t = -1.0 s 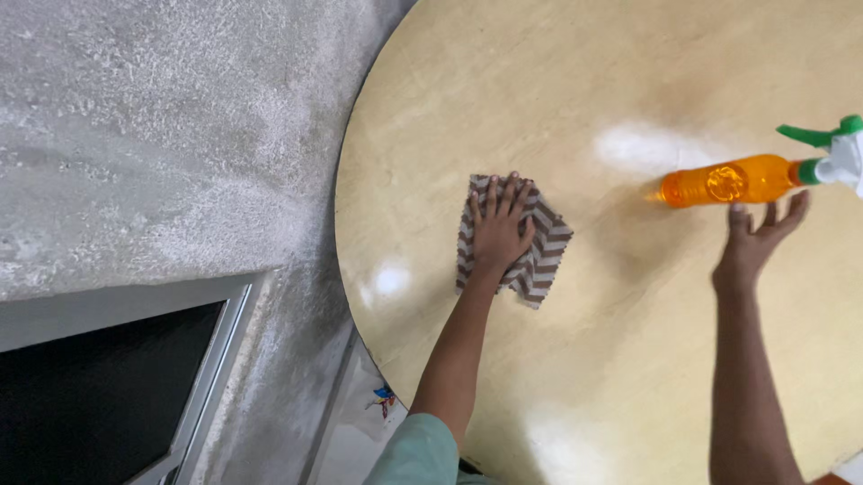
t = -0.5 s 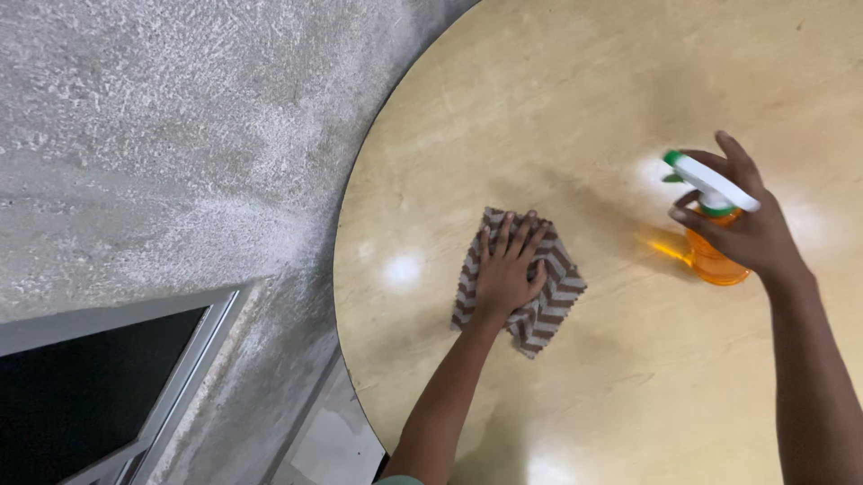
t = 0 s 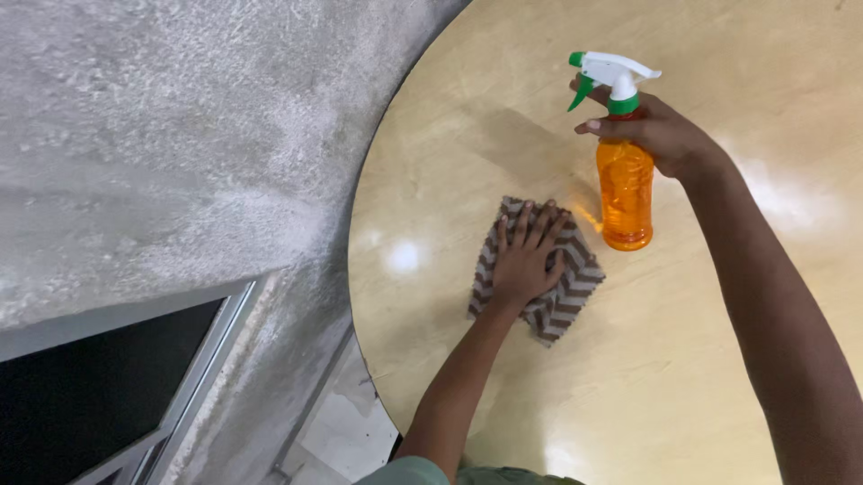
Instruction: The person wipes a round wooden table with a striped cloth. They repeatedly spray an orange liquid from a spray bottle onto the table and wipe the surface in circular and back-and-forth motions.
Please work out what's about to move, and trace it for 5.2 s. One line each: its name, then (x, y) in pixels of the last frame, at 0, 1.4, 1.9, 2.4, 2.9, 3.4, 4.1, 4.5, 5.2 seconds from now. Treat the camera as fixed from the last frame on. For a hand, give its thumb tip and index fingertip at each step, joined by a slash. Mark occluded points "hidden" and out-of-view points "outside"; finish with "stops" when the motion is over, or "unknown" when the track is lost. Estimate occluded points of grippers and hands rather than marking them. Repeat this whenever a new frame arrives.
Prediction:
brown striped cloth: (537, 267) (447, 248) (444, 246) (435, 247) (433, 240) (447, 244) (428, 267) (437, 324) (424, 422)
orange spray bottle: (624, 168) (562, 233) (609, 215) (642, 214) (712, 187) (751, 225) stops
left hand: (564, 264)/(568, 224) (455, 228)/(441, 190) (455, 225)/(439, 188) (447, 224)/(432, 187) (443, 220)/(430, 182) (451, 221)/(434, 183) (399, 325)/(396, 293) (401, 353)/(402, 346) (418, 424)/(410, 392)
right hand: (596, 138)/(583, 96) (518, 170)/(527, 173) (606, 153)/(616, 147) (670, 139)/(691, 128) (683, 171)/(770, 128) (623, 235)/(670, 223) (456, 339)/(473, 324) (472, 395)/(477, 385) (423, 432)/(436, 411)

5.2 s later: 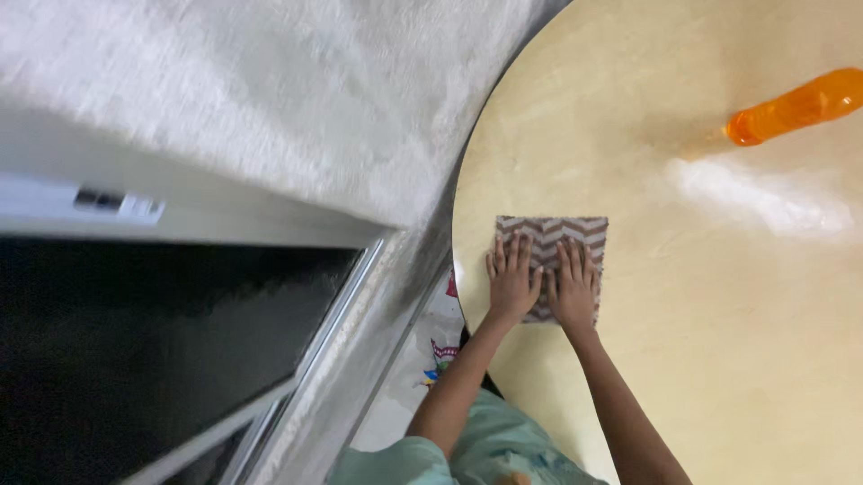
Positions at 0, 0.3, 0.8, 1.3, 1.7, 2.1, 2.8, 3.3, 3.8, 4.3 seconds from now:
brown striped cloth: (549, 265) (550, 223) (482, 180) (620, 219) (607, 121) (550, 153) (636, 50) (630, 94) (634, 230) (615, 174)
left hand: (542, 270)/(530, 239) (544, 220)/(532, 184) (469, 172)/(452, 144) (616, 215)/(616, 178) (586, 115)/(576, 91) (541, 153)/(529, 126) (627, 47)/(616, 19) (618, 92)/(608, 66) (631, 232)/(630, 203) (601, 171)/(595, 145)
right hand: (551, 271)/(563, 244) (549, 224)/(560, 199) (477, 178)/(480, 152) (617, 222)/(632, 202) (594, 119)/(607, 98) (548, 154)/(551, 129) (632, 54)/(639, 34) (629, 96)/(632, 73) (632, 237)/(639, 218) (608, 175)/(619, 154)

